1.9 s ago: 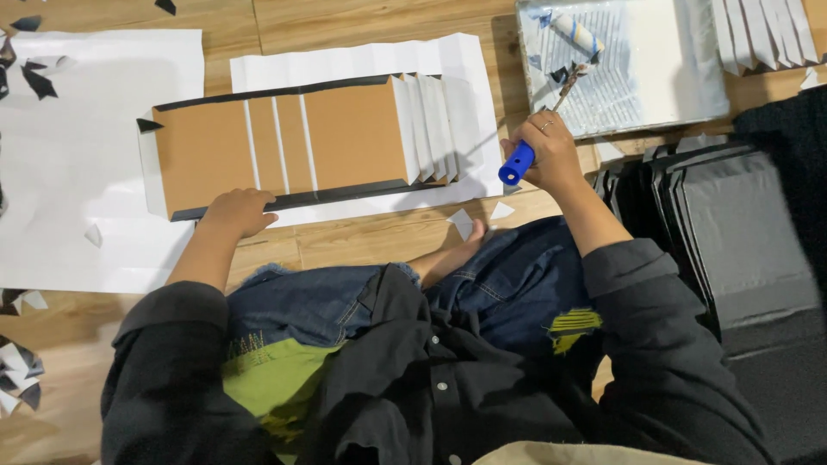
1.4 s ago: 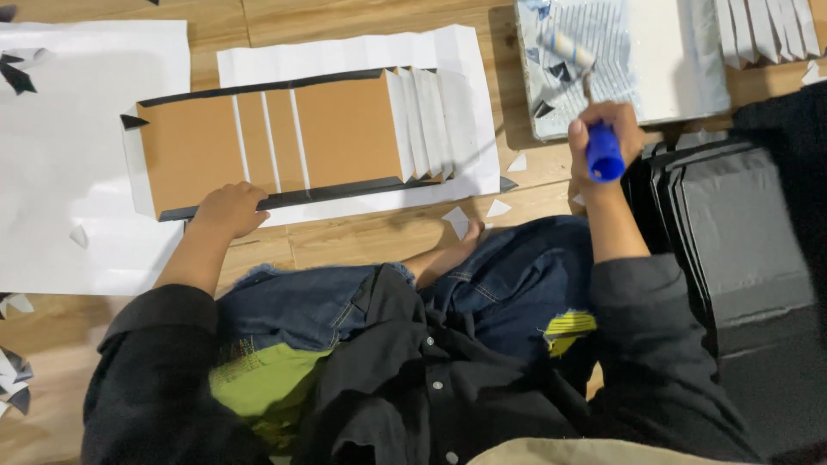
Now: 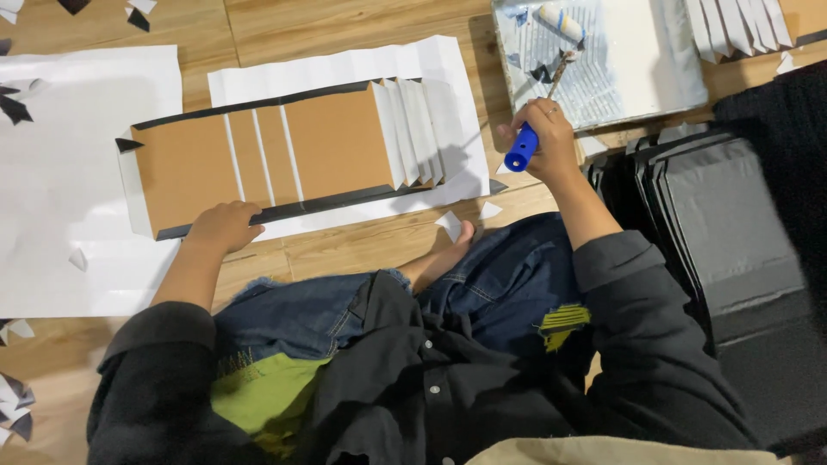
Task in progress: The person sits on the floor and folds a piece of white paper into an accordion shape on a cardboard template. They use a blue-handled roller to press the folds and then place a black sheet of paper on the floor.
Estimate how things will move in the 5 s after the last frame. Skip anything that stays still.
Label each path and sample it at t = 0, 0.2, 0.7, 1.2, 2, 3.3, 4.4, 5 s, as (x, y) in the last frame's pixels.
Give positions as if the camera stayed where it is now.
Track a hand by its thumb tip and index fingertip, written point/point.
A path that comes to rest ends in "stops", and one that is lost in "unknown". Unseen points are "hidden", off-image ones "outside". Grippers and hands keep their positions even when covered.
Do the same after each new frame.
blue-handled paint roller: (544, 106) (543, 104) (543, 105) (542, 106) (549, 98) (564, 102) (551, 88) (562, 114)
left hand: (258, 228)/(256, 212) (258, 228)/(255, 213) (257, 227)/(256, 213) (258, 227)/(258, 213) (268, 223)/(267, 208) (355, 189)/(332, 153) (354, 191)/(338, 153) (316, 182)/(348, 159)
right hand: (502, 126)/(517, 128) (503, 126)/(517, 128) (501, 126)/(516, 130) (499, 126)/(515, 129) (508, 120)/(522, 121) (535, 107)/(549, 114) (583, 29)/(602, 35) (598, 56)/(616, 64)

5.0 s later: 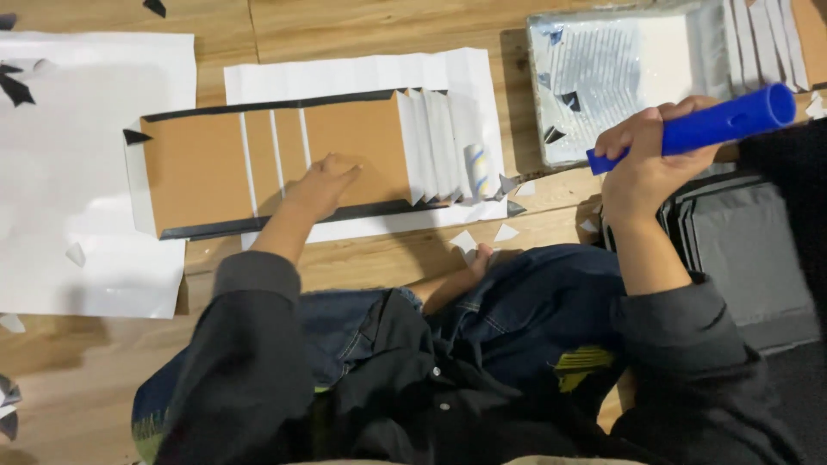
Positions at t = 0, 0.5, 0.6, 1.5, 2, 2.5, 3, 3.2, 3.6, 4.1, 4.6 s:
blue-handled paint roller: (602, 159) (592, 119) (592, 95) (621, 72) (607, 80) (627, 104) (656, 150) (578, 179) (592, 115) (554, 51) (634, 79)
right hand: (648, 104)/(669, 116) (641, 47)/(658, 60) (646, 21)/(659, 33) (685, 18)/(705, 12) (669, 29)/(694, 21) (705, 48)/(737, 40) (730, 93)/(747, 102) (623, 129)/(645, 141) (642, 63)/(665, 70) outside/(633, 2) (707, 26)/(773, 17)

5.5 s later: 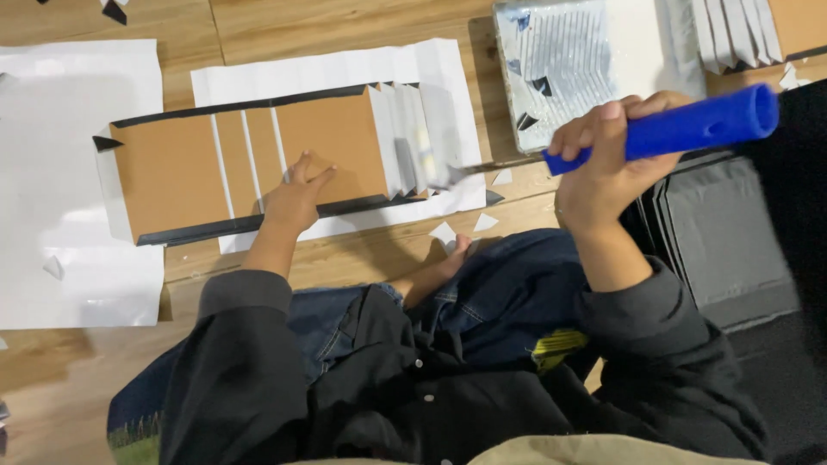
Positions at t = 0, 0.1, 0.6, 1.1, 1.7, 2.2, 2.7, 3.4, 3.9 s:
blue-handled paint roller: (558, 160) (527, 170) (657, 134) (530, 163) (529, 175) stops
left hand: (305, 211)/(335, 176) (305, 211)/(335, 175) (305, 208)/(330, 173) (304, 193)/(299, 179) (308, 192)/(297, 185) (311, 194)/(300, 187) (311, 193)/(299, 188) (306, 187)/(291, 181) (280, 196)/(285, 202)
right hand: (611, 103)/(625, 114) (590, 114)/(601, 124) (658, 165)/(658, 125) (491, 197)/(469, 171) (466, 162)/(469, 147) (470, 172)/(473, 152) (460, 168)/(464, 154) (434, 160)/(442, 156) (397, 201)/(410, 199)

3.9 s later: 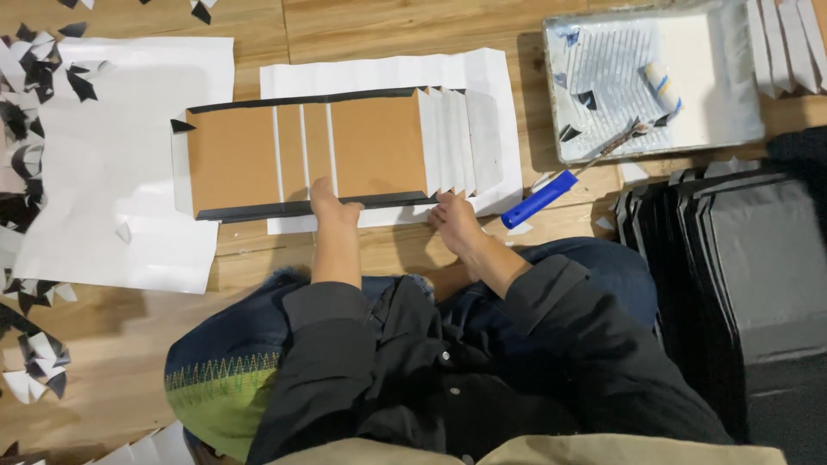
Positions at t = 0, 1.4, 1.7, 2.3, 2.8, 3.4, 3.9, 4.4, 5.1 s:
brown and black cardboard cover: (305, 152) (303, 154) (303, 156) (302, 155) (300, 154) (310, 146) (324, 143) (284, 127) (286, 132)
stack of brown cardboard covers: (455, 142) (456, 143) (455, 145) (458, 138) (448, 123) (465, 88) (480, 61) (466, 104) (458, 129)
creased white paper sheet: (393, 72) (393, 72) (393, 72) (393, 72) (393, 72) (501, 137) (519, 121) (493, 116) (428, 57)
left hand: (323, 184)/(326, 192) (330, 182)/(320, 216) (330, 183)/(319, 216) (360, 195)/(353, 217) (365, 191)/(378, 204) (373, 168)/(378, 177) (318, 184)/(330, 188) (258, 170)/(266, 174) (256, 174)/(263, 183)
right hand: (433, 196)/(445, 197) (503, 170)/(506, 160) (503, 168)/(505, 172) (480, 157)/(490, 151) (478, 145)/(474, 147) (400, 162)/(429, 136) (407, 147)/(420, 137) (405, 154)/(413, 159) (378, 213)/(400, 201)

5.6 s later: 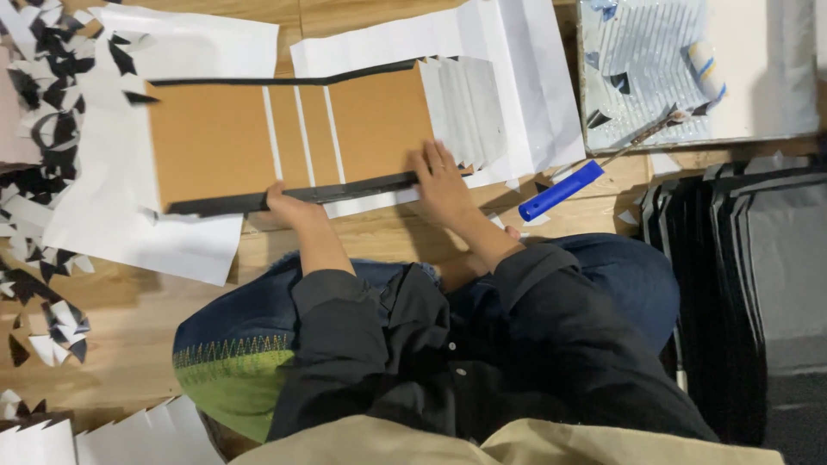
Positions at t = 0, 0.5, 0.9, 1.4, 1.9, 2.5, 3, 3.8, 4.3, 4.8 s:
brown and black cardboard cover: (304, 136) (305, 142) (305, 142) (305, 142) (305, 142) (227, 121) (125, 157) (356, 83) (95, 98) (89, 160)
right hand: (414, 185)/(410, 154) (433, 180)/(430, 152) (565, 219)/(559, 187) (398, 197)/(388, 178) (385, 191)/(382, 148) (402, 156)/(371, 128) (355, 206)/(334, 175) (322, 164)/(329, 173) (354, 189)/(359, 192) (379, 172)/(382, 174)

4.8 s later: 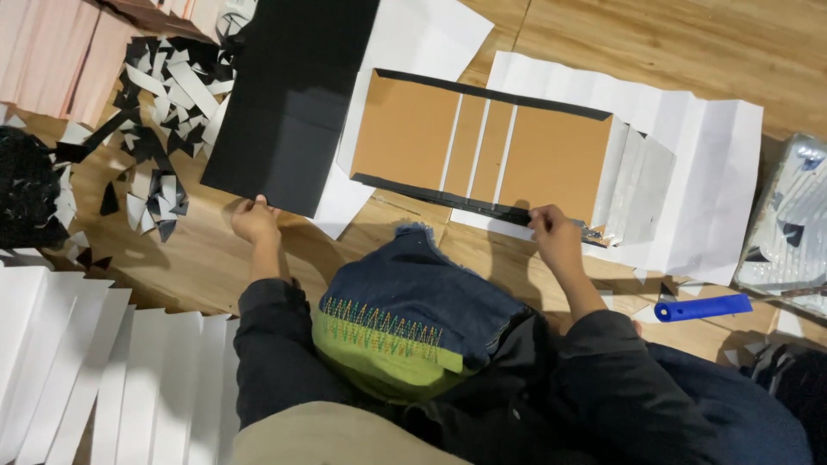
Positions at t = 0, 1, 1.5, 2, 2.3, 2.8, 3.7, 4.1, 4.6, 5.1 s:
brown and black cardboard cover: (295, 84) (318, 83) (318, 83) (318, 83) (318, 83) (318, 83) hidden hidden hidden hidden
brown and black cardboard cover: (478, 149) (472, 148) (499, 156) (599, 148) (581, 167) (512, 75) (292, 88) (299, 86) stops
brown and black cardboard cover: hidden hidden (506, 163) (506, 163) (506, 163) (506, 163) (506, 163) (506, 163) (512, 153) (590, 122)
left hand: (260, 200)/(252, 202) (340, 155)/(331, 152) (371, 164)/(378, 173) (548, 104)/(563, 107) (486, 178)/(475, 182) (400, 73)/(389, 64) (272, 198)/(261, 202) (277, 201)/(247, 201) (356, 160)/(350, 159) (584, 180)/(588, 191)
right hand: (534, 215)/(531, 217) (531, 223)/(549, 199) (542, 223)/(554, 195) (524, 215)/(524, 239) (514, 204)/(519, 224) (676, 161)/(627, 137) (549, 207)/(550, 205) (552, 209)/(551, 206) (532, 221)/(543, 201) (537, 235)/(560, 198)

